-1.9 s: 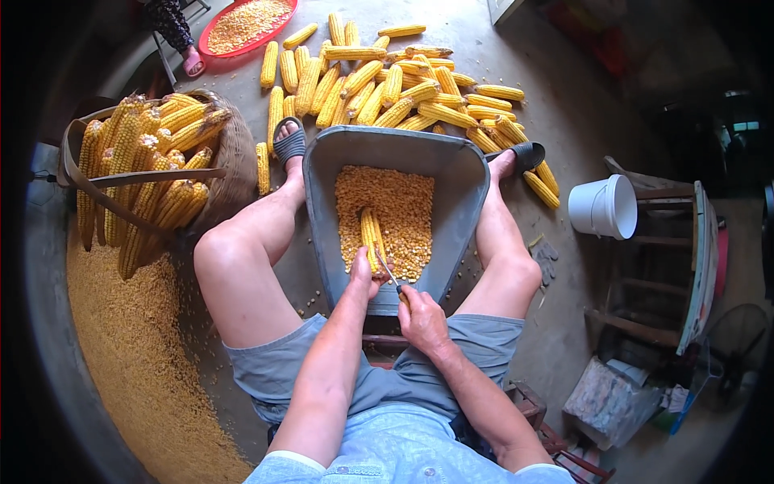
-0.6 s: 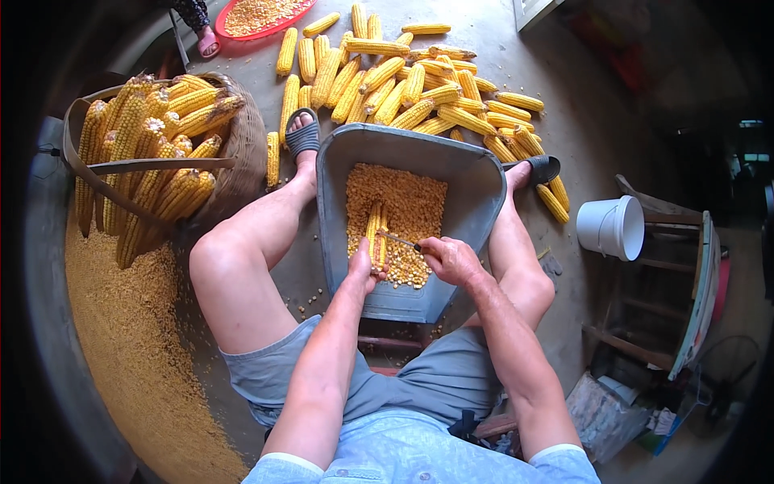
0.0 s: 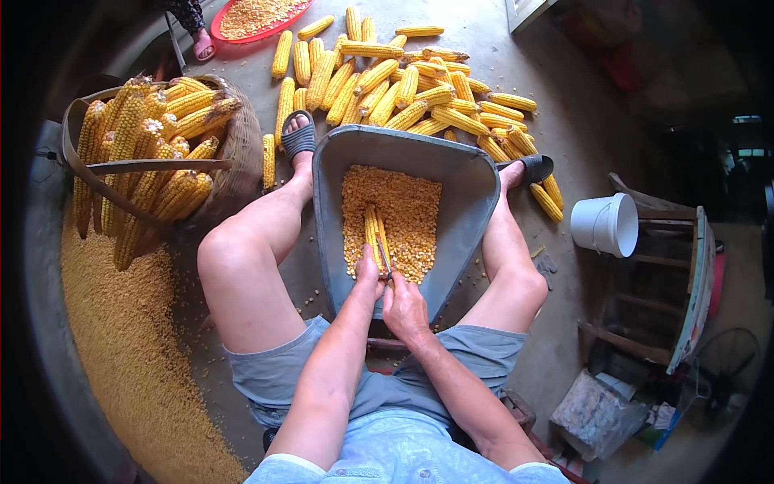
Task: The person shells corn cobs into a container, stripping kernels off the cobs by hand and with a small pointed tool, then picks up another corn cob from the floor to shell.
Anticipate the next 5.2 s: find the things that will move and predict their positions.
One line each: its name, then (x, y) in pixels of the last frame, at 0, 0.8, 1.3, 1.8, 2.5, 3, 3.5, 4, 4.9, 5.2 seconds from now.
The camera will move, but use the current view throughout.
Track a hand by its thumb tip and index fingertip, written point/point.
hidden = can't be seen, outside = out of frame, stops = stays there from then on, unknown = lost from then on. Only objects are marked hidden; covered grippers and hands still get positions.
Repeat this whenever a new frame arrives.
partly shelled corn cob: (376, 241) (372, 236) (372, 233) (369, 245) (374, 245) (366, 234) (377, 250) (369, 243) (394, 267) (388, 271)
pointed tool with wooden handle: (389, 269) (384, 244) (383, 223) (408, 230) (386, 251) (378, 229) (401, 245) (380, 234) hidden hidden
left hand: (363, 242)/(381, 250) (363, 238)/(380, 251) (363, 235)/(380, 241) (356, 244)/(375, 252) (369, 253)/(381, 259) (365, 246)/(379, 252) (367, 256)/(382, 264) (366, 254)/(380, 258) (394, 293)/(392, 290) (379, 296)/(386, 300)
right hand: (389, 290)/(395, 274) (381, 254)/(387, 251) (378, 234)/(384, 232) (413, 237)/(414, 228) (387, 269)/(390, 260) (378, 242)/(385, 239) (405, 257)/(406, 247) (382, 250)/(388, 242) (411, 213)/(407, 216) (415, 218)/(407, 219)

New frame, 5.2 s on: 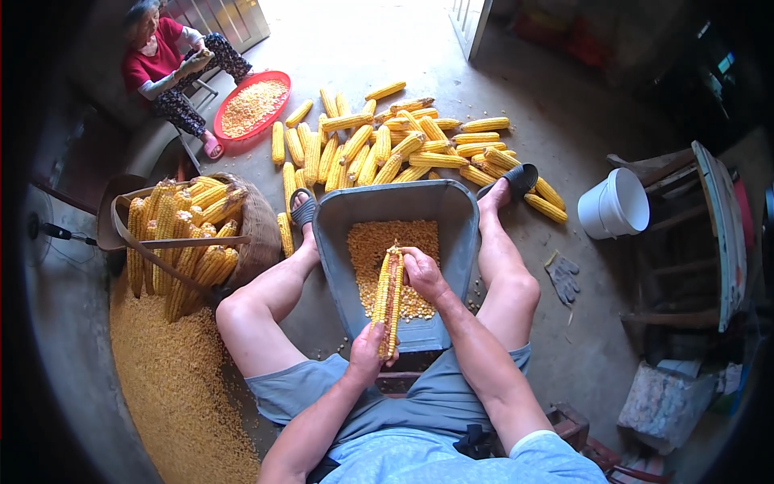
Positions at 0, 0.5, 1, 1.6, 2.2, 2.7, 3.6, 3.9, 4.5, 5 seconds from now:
partly shelled corn cob: (388, 302) (394, 298) (391, 295) (386, 295) (386, 294) (386, 293) (386, 293) (382, 292) (378, 283) (369, 285)
left hand: (381, 324)/(391, 328) (390, 323)/(393, 322) (386, 316)/(392, 319) (384, 315)/(392, 320) (400, 326)/(391, 310) (400, 326)/(391, 305) (368, 306)/(385, 309) (369, 303)/(385, 307) (370, 303)/(380, 297) (364, 302)/(376, 298)
right hand: (404, 254)/(399, 257) (408, 245)/(398, 259) (389, 262)/(397, 264) (388, 268)/(395, 276) (386, 275)/(394, 283) (385, 282)/(392, 287) (376, 299)/(385, 300) (383, 301)/(387, 294) (382, 306)/(385, 302) (377, 306)/(380, 307)

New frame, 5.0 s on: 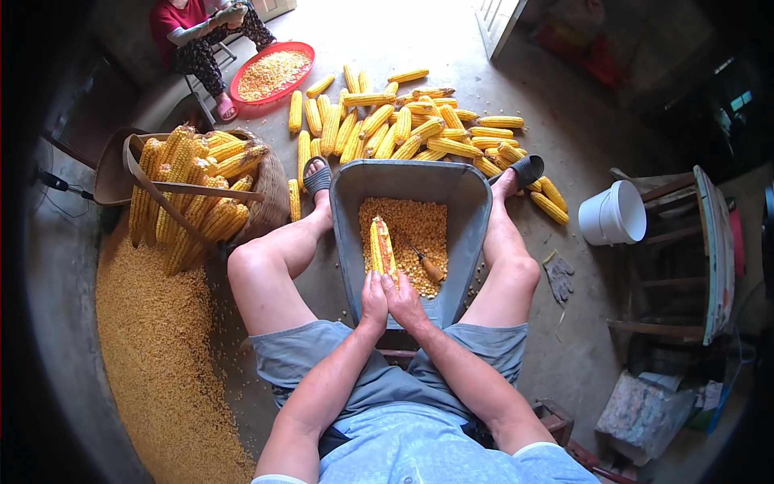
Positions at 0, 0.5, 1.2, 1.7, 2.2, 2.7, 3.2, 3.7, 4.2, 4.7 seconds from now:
partly shelled corn cob: (382, 257) (381, 263) (413, 264) (414, 264) (413, 264) (409, 265) (403, 268) (400, 270) (401, 273) (407, 272)
left hand: (374, 273)/(386, 271) (372, 269)/(388, 273) (411, 283)/(412, 293) (402, 278)/(413, 295) (404, 273)/(409, 293) (391, 275)/(400, 288) (394, 273)/(400, 283) (393, 268)/(399, 285) (391, 268)/(397, 283) (393, 267)/(399, 279)
right hand: (389, 277)/(390, 280) (395, 272)/(389, 281) (421, 255)/(409, 265) (422, 255)/(408, 267) (420, 257)/(409, 266) (413, 261)/(405, 269) (406, 266)/(398, 273) (404, 270)/(396, 272) (405, 272)/(396, 277) (407, 279)/(400, 279)

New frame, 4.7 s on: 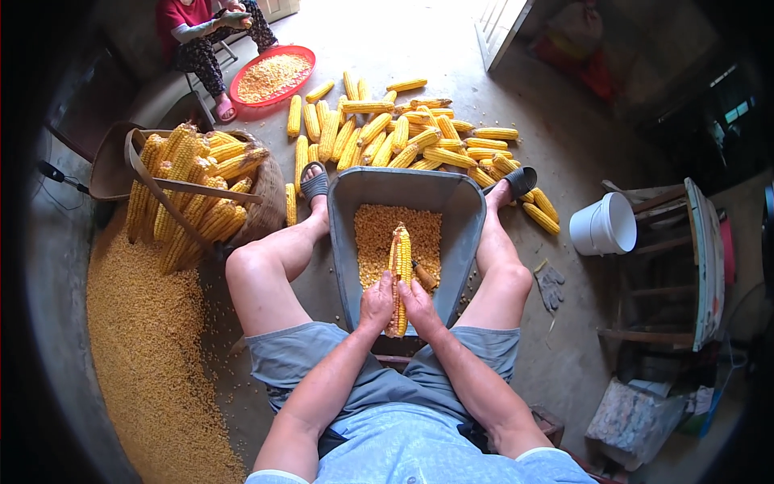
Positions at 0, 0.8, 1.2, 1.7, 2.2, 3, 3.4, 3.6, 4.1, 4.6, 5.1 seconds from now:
partly shelled corn cob: (400, 278) (388, 280) (386, 279) (385, 283) (384, 282) (412, 257) (401, 274) (390, 261) (298, 111) (286, 125) (286, 125)
left hand: (387, 273)/(393, 285) (384, 265)/(383, 278) (374, 258)/(380, 270) (374, 257)/(377, 271) (364, 252)/(372, 264) (398, 282)/(384, 273) (401, 284)/(410, 292) (384, 269)/(389, 275) (309, 197)/(317, 199) (383, 306)/(382, 311) (383, 316)/(377, 320)
right hand: (401, 285)/(394, 285) (394, 307)/(395, 301) (392, 308)/(394, 301) (390, 310)/(391, 302) (389, 312)/(394, 300) (407, 281)/(423, 273) (400, 298)/(409, 289) (391, 305)/(393, 291) (419, 303)/(420, 290) (497, 358)/(496, 359) (485, 355)/(486, 357)

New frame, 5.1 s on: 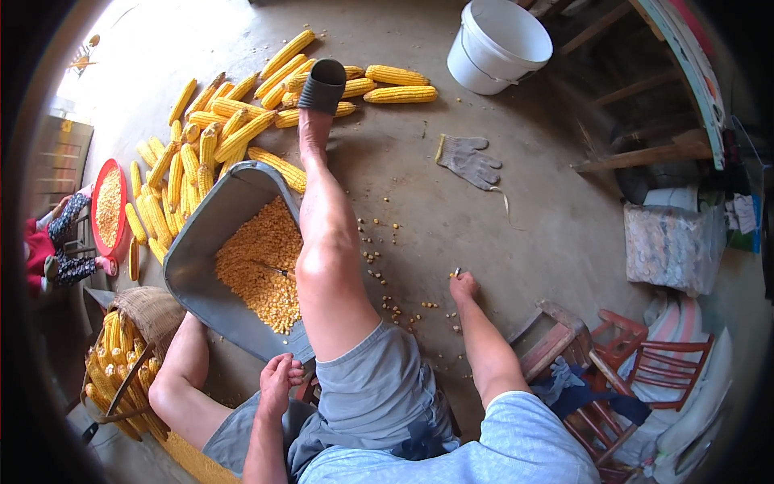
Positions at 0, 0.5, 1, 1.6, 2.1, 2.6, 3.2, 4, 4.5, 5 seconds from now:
cigarette: (457, 273) (442, 270) outside hidden hidden hidden hidden hidden outside hidden
left hand: (286, 356)/(291, 356) (294, 350)/(298, 351) (299, 330)/(304, 331) (306, 333)/(310, 330) (312, 332)/(314, 329) (311, 337)/(314, 334) unknown
right hand: (452, 277)/(456, 278) (445, 271)/(448, 269) outside/(364, 482) unknown

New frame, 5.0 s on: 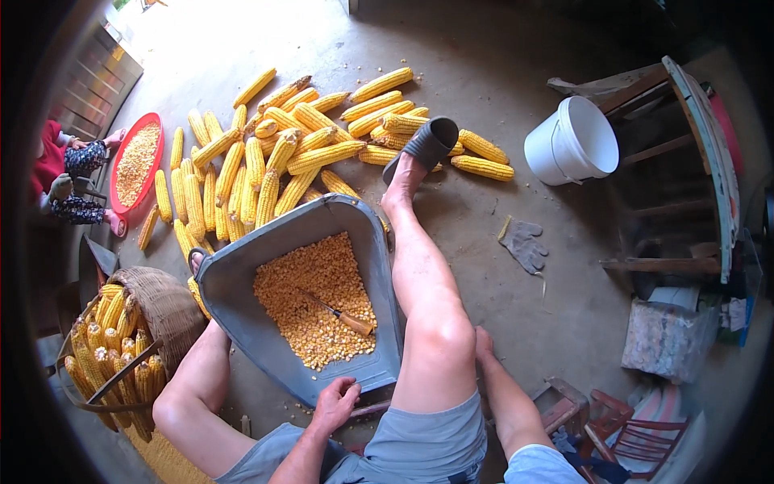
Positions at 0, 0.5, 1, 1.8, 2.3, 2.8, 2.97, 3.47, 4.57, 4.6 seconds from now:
pointed tool with wooden handle: (340, 315) (340, 315) (340, 315) (340, 315) (340, 314) (346, 308) (338, 312) (367, 381) (373, 427) (373, 427)
full yellow corn cob: (341, 188) (341, 188) (341, 188) (386, 202) (318, 371) (317, 353) (315, 348) (323, 350) stops
left hand: (357, 387)/(354, 383) (368, 390)/(365, 385) (357, 387)/(357, 380) (355, 368)/(361, 362) (318, 357)/(331, 361) (316, 350)/(330, 348) (309, 345)/(325, 341) (327, 348)/(338, 345) (315, 343)/(337, 335) (316, 343)/(337, 335)
right hand: (467, 332)/(471, 331) (470, 249)/(473, 247) (366, 209)/(374, 204) (424, 203)/(404, 211) (347, 348)/(353, 336) (353, 329)/(360, 314) (340, 335)/(351, 317) (372, 413)/(373, 399) (384, 453)/(372, 439) (385, 453)/(373, 440)

